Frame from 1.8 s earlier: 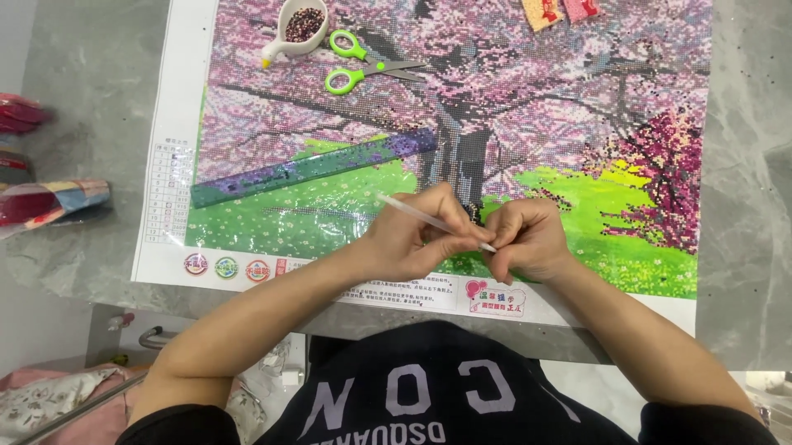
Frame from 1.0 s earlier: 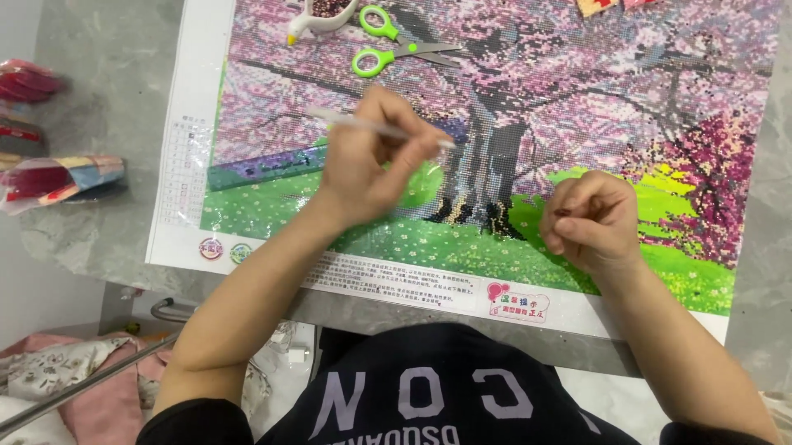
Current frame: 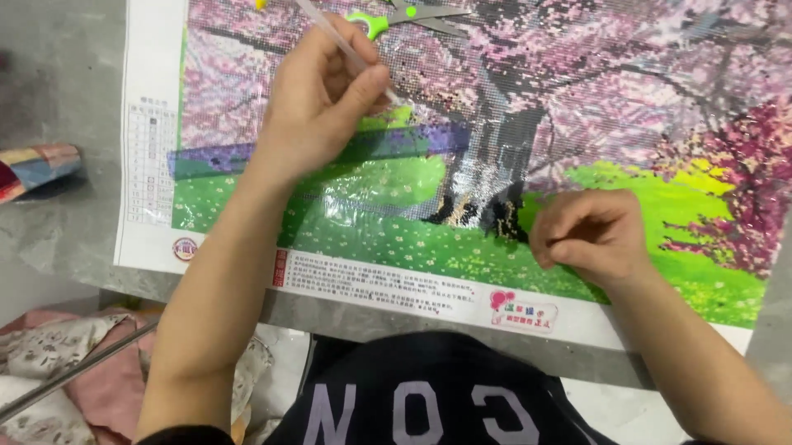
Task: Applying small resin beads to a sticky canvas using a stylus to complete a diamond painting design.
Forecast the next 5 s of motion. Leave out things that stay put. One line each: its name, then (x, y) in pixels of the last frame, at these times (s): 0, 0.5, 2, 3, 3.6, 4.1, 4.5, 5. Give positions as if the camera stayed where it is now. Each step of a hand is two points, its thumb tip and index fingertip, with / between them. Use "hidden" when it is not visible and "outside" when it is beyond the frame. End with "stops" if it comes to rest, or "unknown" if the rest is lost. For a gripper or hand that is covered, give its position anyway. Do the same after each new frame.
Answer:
translucent white stylus pen: (348, 51) (352, 23) (356, 23) (371, 31) (382, 54) (431, 98) (459, 175) (471, 191)
transparent blue ruler: (324, 150) (316, 125) (331, 129) (331, 129) (321, 153) (314, 158) stops
left hand: (383, 72)/(371, 61) (395, 42)/(394, 33) (394, 42)/(389, 34) (398, 51)/(395, 45) (416, 83)/(415, 72) (482, 156)/(474, 145) (505, 194)/(502, 190) (504, 198)/(505, 198)
right hand: (550, 252)/(551, 242) (609, 194)/(593, 190) (609, 195)/(590, 189) (607, 198)/(589, 192) (603, 199)/(584, 190) (603, 195)/(588, 191) (608, 192)/(583, 193) (610, 191)/(580, 199)

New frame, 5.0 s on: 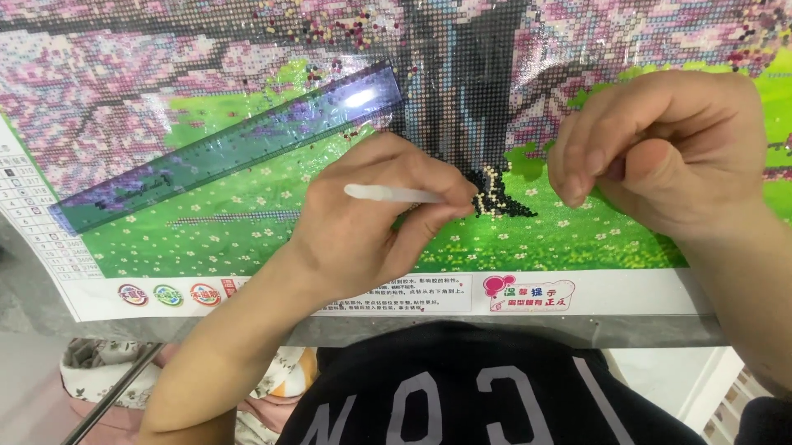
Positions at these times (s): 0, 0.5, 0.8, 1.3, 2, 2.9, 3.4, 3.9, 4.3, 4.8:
translucent white stylus pen: (408, 195) (426, 199) (433, 208) (443, 238) (375, 190) (324, 159) (329, 161) (339, 161) (364, 173) (419, 207)
left hand: (461, 191)/(460, 198) (467, 200)/(464, 203) (471, 206)/(467, 209) (472, 203)/(473, 215) (452, 190)/(449, 192) (429, 175)/(422, 182) (423, 176)/(420, 183) (429, 176)/(425, 181) (437, 191)/(433, 190) (458, 217)/(457, 209)
right hand: (633, 168)/(587, 165) (639, 163)/(585, 173) (639, 161)/(588, 172) (639, 163)/(587, 172) (636, 164)/(586, 173) (462, 269)/(495, 240) (463, 275)/(493, 239) (466, 276)/(499, 246) (465, 277)/(495, 242) (465, 272)/(503, 241)

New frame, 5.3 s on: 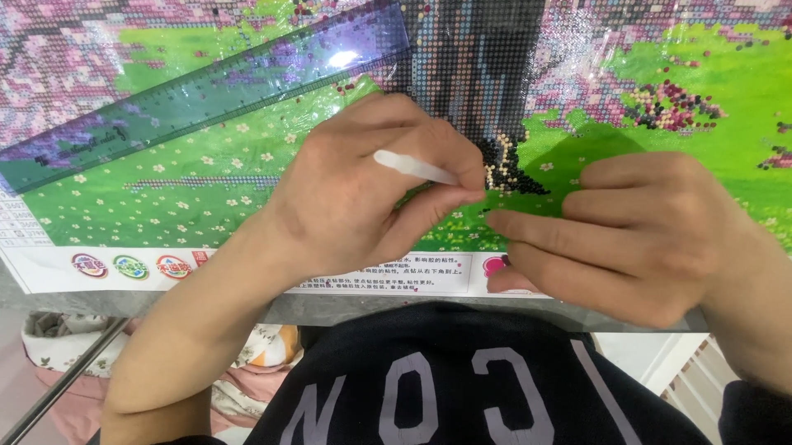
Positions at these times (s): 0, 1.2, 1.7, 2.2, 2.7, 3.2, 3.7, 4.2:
translucent white stylus pen: (424, 171) (483, 207) (477, 201) (483, 205) (437, 138) (393, 106) (379, 98) (440, 121)
left hand: (476, 185)/(470, 181) (503, 216)/(496, 212) (498, 214)/(491, 216) (500, 215)/(493, 215) (498, 226)/(479, 206) (469, 199)/(462, 180) (485, 141)/(463, 138) (494, 139)/(481, 129)
right hand: (481, 276)/(516, 240) (521, 222)/(567, 218) (520, 224)/(565, 220) (520, 223)/(561, 219) (520, 220)/(565, 209) (517, 209)/(543, 167) (602, 76)/(627, 65) (591, 84)/(603, 73)

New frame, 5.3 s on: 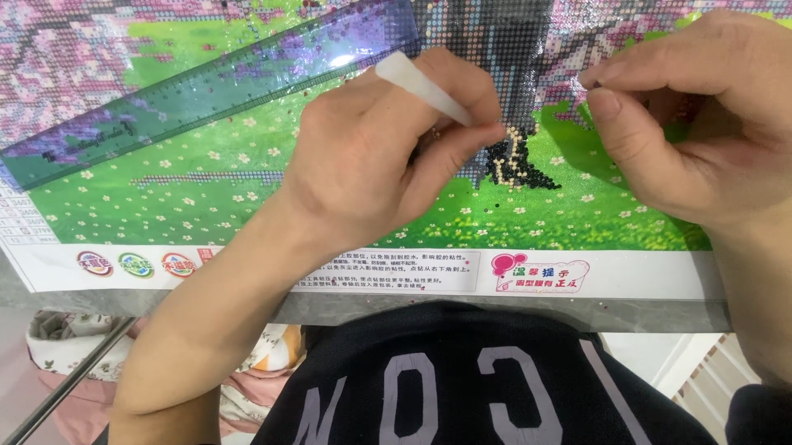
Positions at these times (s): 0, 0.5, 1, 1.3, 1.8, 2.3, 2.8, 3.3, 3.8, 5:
translucent white stylus pen: (437, 98) (444, 102) (417, 117) (448, 148) (497, 200) (506, 204) (504, 196) (499, 189) (419, 102) (438, 87)
left hand: (499, 122)/(482, 115) (499, 121)/(484, 118) (485, 127)/(487, 129) (511, 187)/(500, 179) (517, 207)/(507, 213) (519, 208)/(508, 213) (522, 211)/(514, 216) (523, 226)/(522, 218) (490, 154)/(475, 142) (500, 138)/(483, 127)
right hand: (590, 88)/(598, 72) (592, 87)/(600, 72) (590, 90)/(598, 74) (582, 100)/(598, 77) (577, 97)/(577, 84) (570, 100)/(562, 89) (579, 82)/(583, 89) (585, 85)/(584, 101) (583, 98)/(582, 110) (582, 103)/(577, 111)

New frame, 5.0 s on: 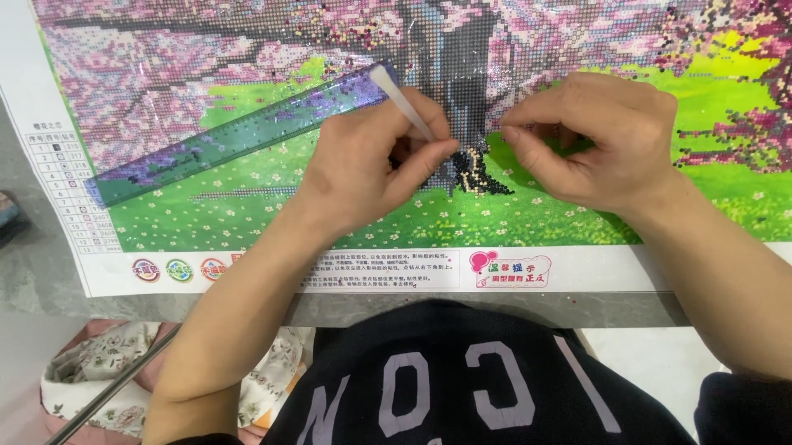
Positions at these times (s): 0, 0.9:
translucent white stylus pen: (410, 112) (385, 96)
left hand: (454, 145)/(441, 137) (444, 133)/(428, 130)
right hand: (507, 121)/(505, 127) (483, 156)/(457, 156)

